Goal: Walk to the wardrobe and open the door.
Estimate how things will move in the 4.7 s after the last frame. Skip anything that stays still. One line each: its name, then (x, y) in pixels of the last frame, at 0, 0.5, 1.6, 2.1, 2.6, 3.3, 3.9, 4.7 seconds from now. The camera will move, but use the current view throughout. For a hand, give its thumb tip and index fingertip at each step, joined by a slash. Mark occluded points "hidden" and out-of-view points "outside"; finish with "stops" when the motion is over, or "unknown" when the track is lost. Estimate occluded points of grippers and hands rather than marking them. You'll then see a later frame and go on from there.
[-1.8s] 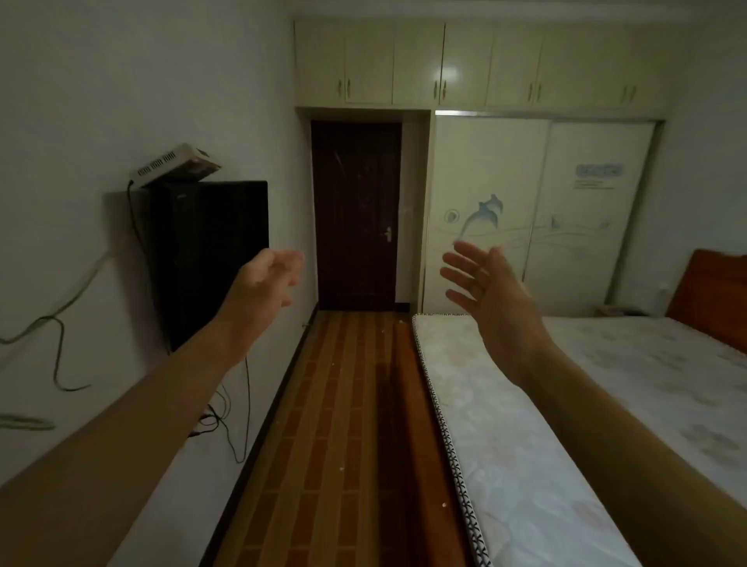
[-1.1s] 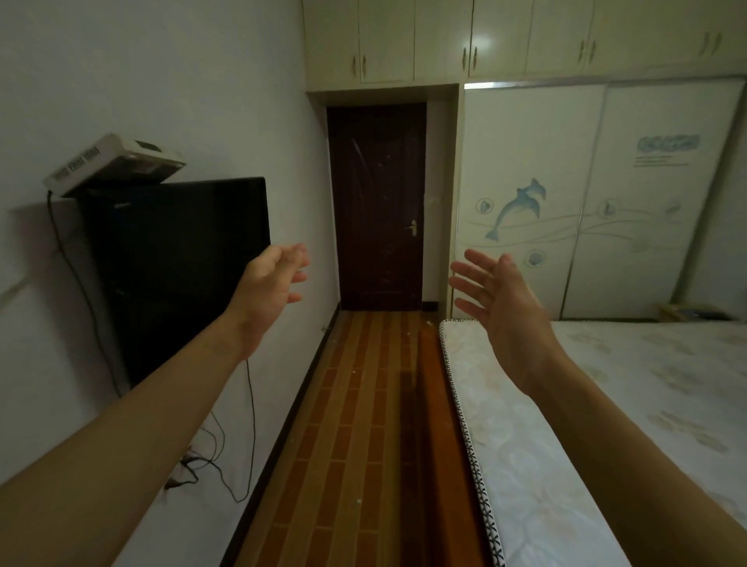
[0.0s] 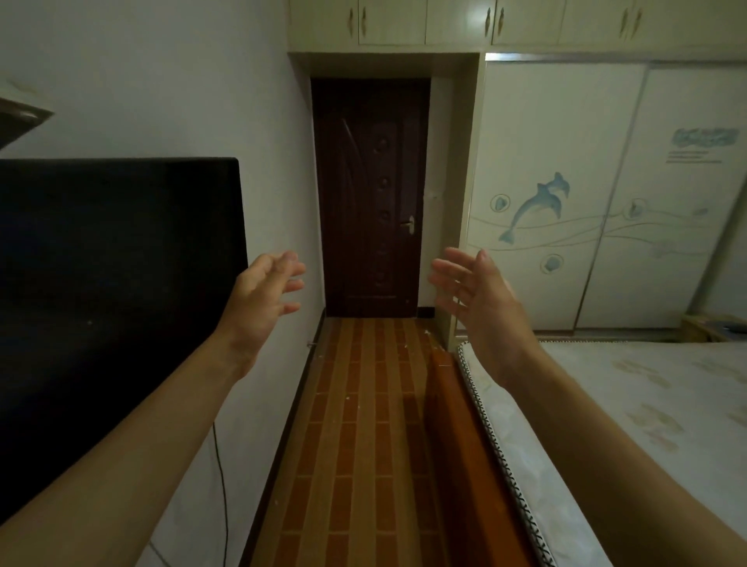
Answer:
left hand: (288, 252)/(299, 252) (358, 208)/(359, 210) (354, 190)/(357, 192) (377, 184)/(379, 187) (391, 184)/(395, 186) (416, 183)/(420, 185) (468, 178)/(472, 180) (524, 179)/(529, 181)
right hand: (482, 254)/(444, 252) (461, 209)/(441, 211) (412, 187)/(401, 190) (425, 181)/(417, 184) (432, 183)/(427, 186) (448, 181)/(447, 184) (496, 180)/(494, 181) (542, 178)/(545, 180)

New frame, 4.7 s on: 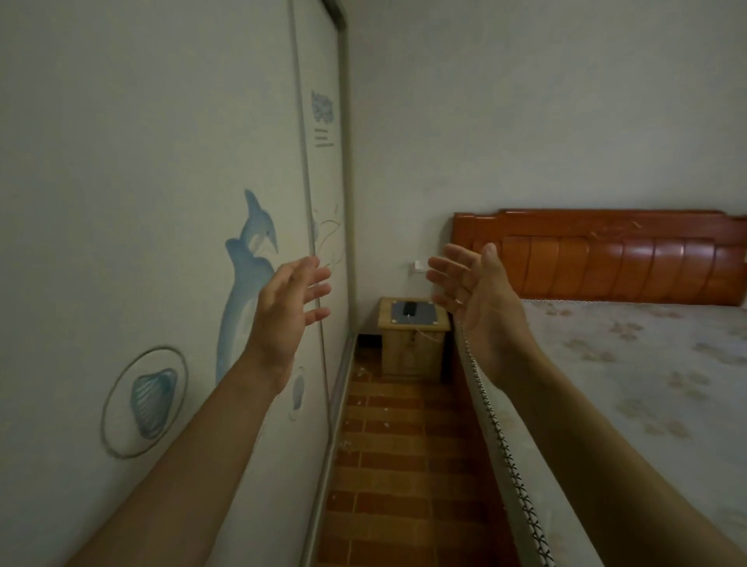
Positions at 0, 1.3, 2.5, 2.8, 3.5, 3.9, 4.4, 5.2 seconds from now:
white sliding wardrobe door with Sea Fever lettering: (328, 205) (328, 205) (328, 205) (328, 205) (328, 205) (328, 205) (298, 162) (287, 165)
left hand: (307, 259)/(323, 259) (389, 185)/(391, 189) (386, 173)/(386, 176) (369, 171)/(369, 173) (348, 166)/(347, 167) (353, 161)/(349, 162) (353, 163)/(348, 155) (347, 164)/(343, 158)
right hand: (487, 247)/(441, 247) (459, 182)/(443, 185) (433, 168)/(420, 171) (411, 166)/(400, 169) (375, 165)/(365, 168) (365, 165)/(361, 164) (347, 168)/(347, 166) (342, 172)/(342, 172)

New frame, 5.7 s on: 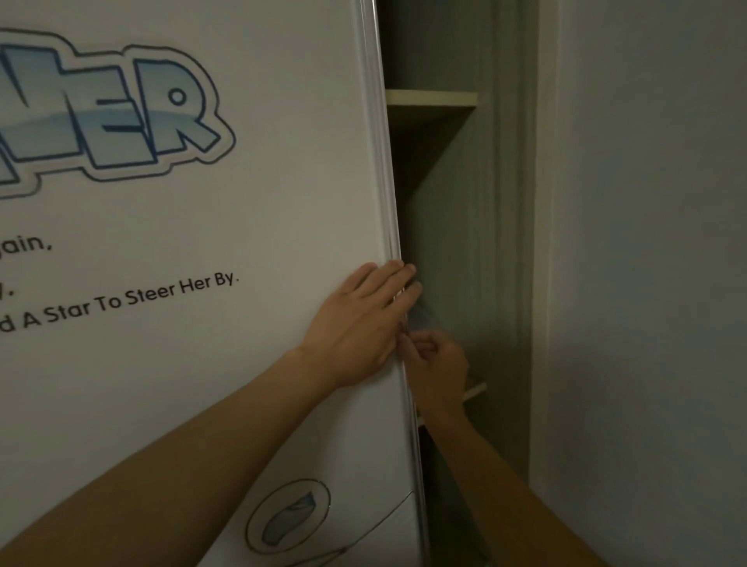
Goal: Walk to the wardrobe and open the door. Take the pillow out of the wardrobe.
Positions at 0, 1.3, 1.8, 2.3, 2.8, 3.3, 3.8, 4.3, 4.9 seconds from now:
white sliding wardrobe door with Sea Fever lettering: (198, 321) outside outside outside outside outside outside outside hidden
left hand: (396, 331)/(411, 284) (23, 433)/(30, 359) outside outside outside outside outside outside (14, 400)/(47, 361)
right hand: (401, 333)/(404, 341) (44, 430)/(38, 430) outside outside outside outside outside outside (124, 325)/(114, 313)

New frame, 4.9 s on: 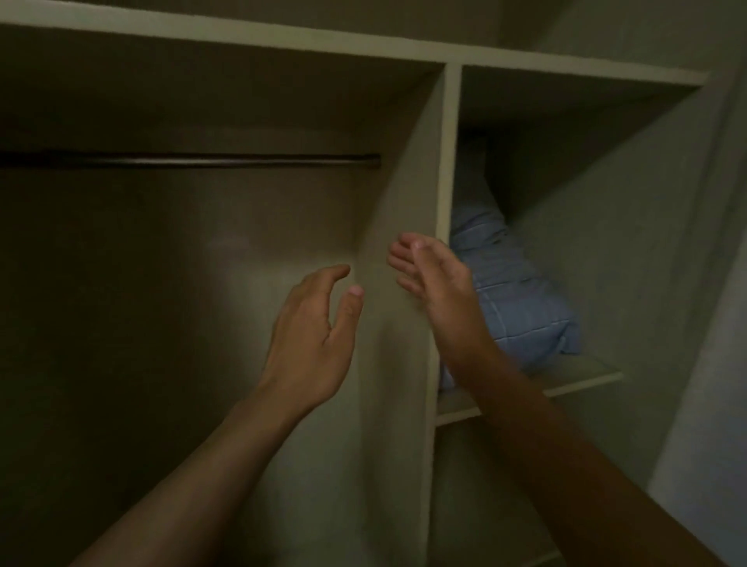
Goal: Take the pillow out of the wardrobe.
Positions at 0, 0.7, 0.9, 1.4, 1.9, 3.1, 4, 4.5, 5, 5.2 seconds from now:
blue checked pillow: (508, 292) (508, 292) (508, 292) (467, 270) (469, 279) (568, 404) (562, 395) (537, 397) (546, 404) (541, 411)
left hand: (354, 284)/(350, 263) (521, 253)/(504, 240) (499, 245)/(486, 238) (462, 283)/(428, 275) (446, 300)/(434, 298) (494, 373)/(498, 386) (511, 296)/(461, 287) (500, 311)/(433, 316) (497, 317)/(443, 316) (499, 322)/(442, 318)
right hand: (413, 245)/(397, 235) (593, 249)/(581, 240) (576, 241)/(565, 234) (516, 261)/(520, 256) (533, 278)/(530, 284) (656, 356)/(648, 364) (586, 295)/(596, 290) (554, 312)/(565, 320) (597, 326)/(593, 329) (612, 327)/(604, 335)

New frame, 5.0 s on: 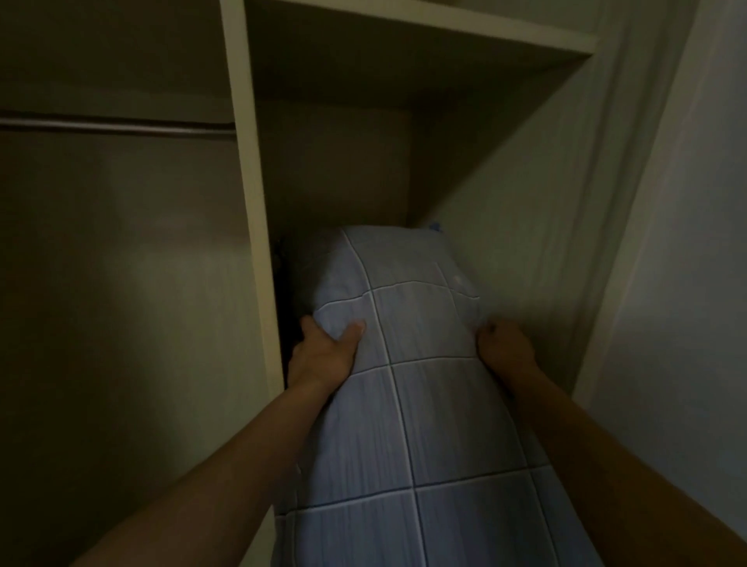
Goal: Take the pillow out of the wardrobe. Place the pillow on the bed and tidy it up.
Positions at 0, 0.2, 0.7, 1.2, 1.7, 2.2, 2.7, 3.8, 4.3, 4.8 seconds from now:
blue checked pillow: (420, 415) (409, 425) (398, 468) outside outside hidden hidden hidden hidden hidden
left hand: (361, 319)/(314, 315) (358, 324)/(309, 318) (353, 342)/(323, 331) (330, 407)/(338, 423) outside/(305, 542) unknown
right hand: (485, 328)/(486, 330) (496, 330)/(491, 339) (512, 367)/(502, 379) (606, 478)/(595, 529) unknown

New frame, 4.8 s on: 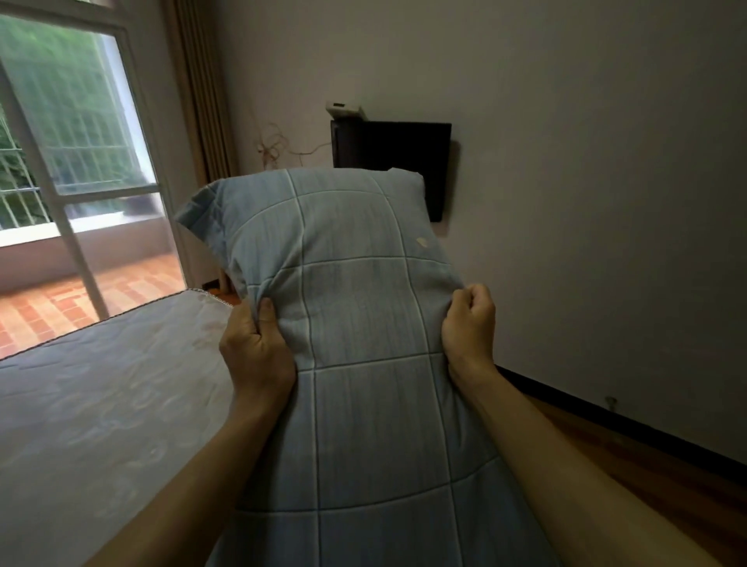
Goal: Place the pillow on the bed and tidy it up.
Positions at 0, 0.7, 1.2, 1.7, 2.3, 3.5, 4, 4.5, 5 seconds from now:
blue checked pillow: (368, 374) (474, 301) (479, 255) (466, 243) (462, 227) (346, 217) (300, 221) (268, 259) (244, 315)
left hand: (262, 298)/(275, 312) (411, 254)/(415, 269) (432, 221)/(436, 232) (425, 218)/(427, 225) (433, 212)/(431, 219) (317, 206)/(320, 214) (272, 210)/(271, 216) (226, 252)/(227, 258) (200, 319)/(202, 324)
right hand: (464, 293)/(462, 305) (539, 262)/(540, 268) (529, 227)/(530, 229) (499, 218)/(502, 219) (474, 207)/(479, 208) (347, 197)/(349, 197) (298, 201)/(301, 201) (266, 237)/(270, 236) (242, 295)/(245, 292)

